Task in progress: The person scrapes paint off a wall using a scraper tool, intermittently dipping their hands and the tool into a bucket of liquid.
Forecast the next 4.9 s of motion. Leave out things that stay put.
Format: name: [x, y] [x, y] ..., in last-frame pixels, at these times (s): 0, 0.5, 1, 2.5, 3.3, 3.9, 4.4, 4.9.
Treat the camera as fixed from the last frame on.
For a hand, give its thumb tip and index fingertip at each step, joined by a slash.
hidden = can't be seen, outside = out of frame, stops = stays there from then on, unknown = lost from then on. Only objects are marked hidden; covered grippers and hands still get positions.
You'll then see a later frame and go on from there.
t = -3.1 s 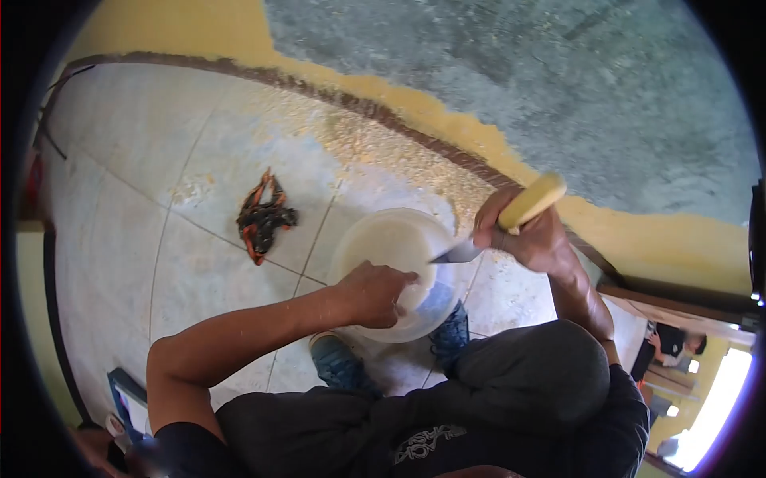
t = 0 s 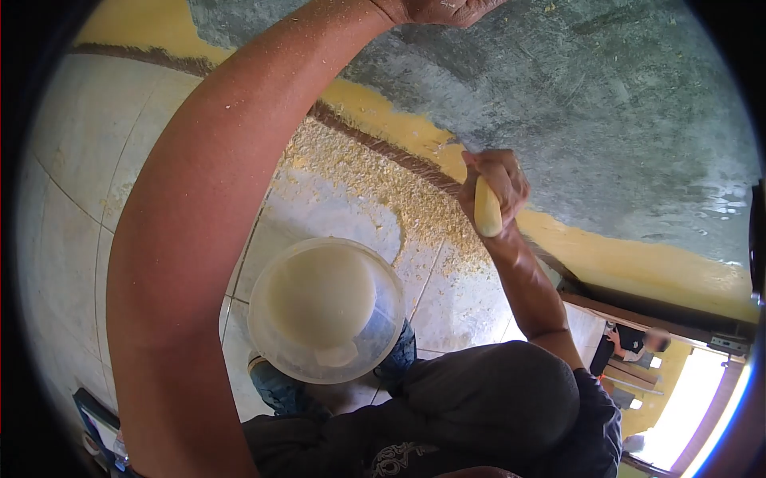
paint scraper with wooden handle: [483, 197] [477, 196] [470, 195] [438, 185] [447, 182] [453, 185] [439, 184] [457, 182]
right hand: [448, 166]/[455, 164] [456, 162]/[453, 161] [456, 161]/[453, 164] [431, 167]/[432, 160] [437, 168]/[441, 161] [444, 158]/[443, 156] [429, 162]/[435, 169] [437, 166]/[440, 161]

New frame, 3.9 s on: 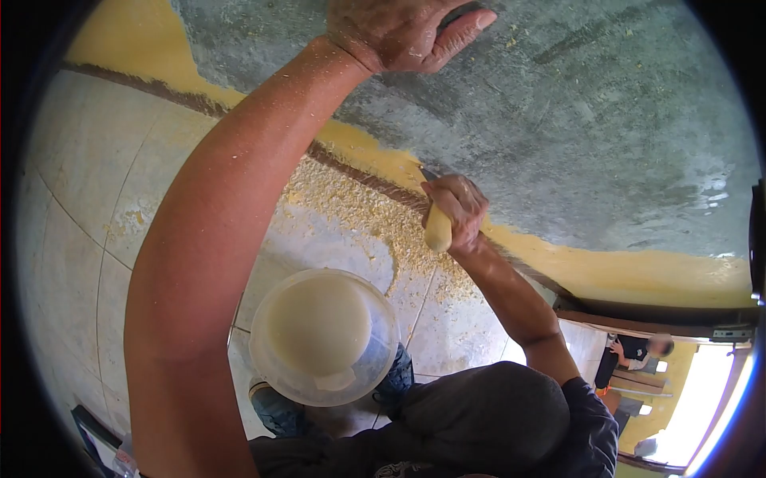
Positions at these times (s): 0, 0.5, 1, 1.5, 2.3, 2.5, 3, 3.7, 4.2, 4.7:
paint scraper with wooden handle: [437, 215] [424, 215] [441, 212] [428, 217] [484, 232] [493, 248] [327, 340] [394, 320] [532, 273] [554, 255]
right hand: [428, 190]/[426, 188] [414, 195]/[420, 201] [422, 198]/[424, 193] [415, 198]/[418, 195] [464, 223]/[473, 227] [477, 243]/[485, 243] [335, 348]/[322, 329] [372, 336]/[383, 328] [511, 263]/[525, 265] [542, 244]/[555, 247]

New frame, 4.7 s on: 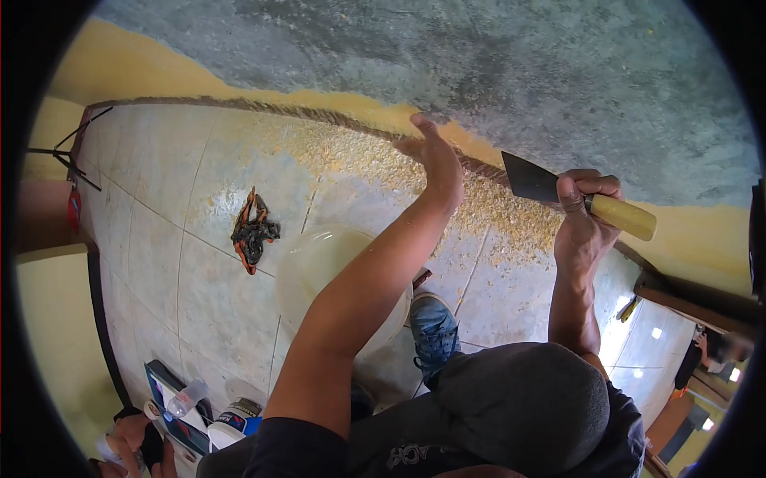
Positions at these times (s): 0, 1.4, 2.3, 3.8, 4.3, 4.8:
paint scraper with wooden handle: [577, 200] [473, 182] [457, 177] [463, 183] [456, 181] [457, 179]
left hand: [427, 109]/[404, 130] [378, 99]/[332, 63] [378, 102]/[331, 65] unknown
right hand: [557, 184]/[579, 189] [453, 155]/[454, 154] [444, 151]/[442, 149] [447, 158]/[449, 156] [443, 153]/[445, 155] [440, 149]/[449, 151]

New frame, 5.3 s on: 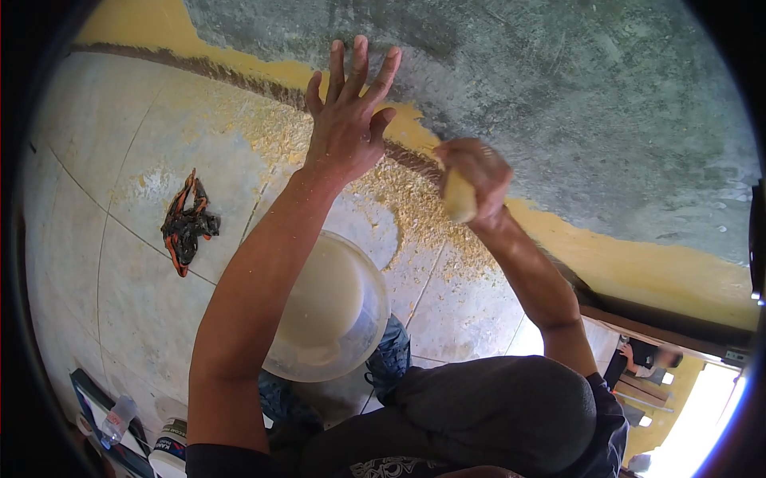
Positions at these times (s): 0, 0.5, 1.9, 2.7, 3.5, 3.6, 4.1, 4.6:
paint scraper with wooden handle: [456, 186] [430, 168] [432, 157] [429, 156] [405, 149] [430, 159] [449, 179] [536, 243]
left hand: [386, 106]/[399, 51] [371, 101]/[399, 53] [366, 103]/[389, 51] [363, 113]/[386, 55] [367, 117]/[388, 54] [369, 117]/[388, 57] [391, 137]/[386, 66] [484, 161]/[419, 143]
right hand: [439, 156]/[444, 155] [411, 154]/[413, 141] [411, 137]/[409, 129] [406, 138]/[404, 129] [395, 143]/[393, 131] [400, 137]/[401, 126] [427, 158]/[423, 155] [513, 231]/[524, 236]

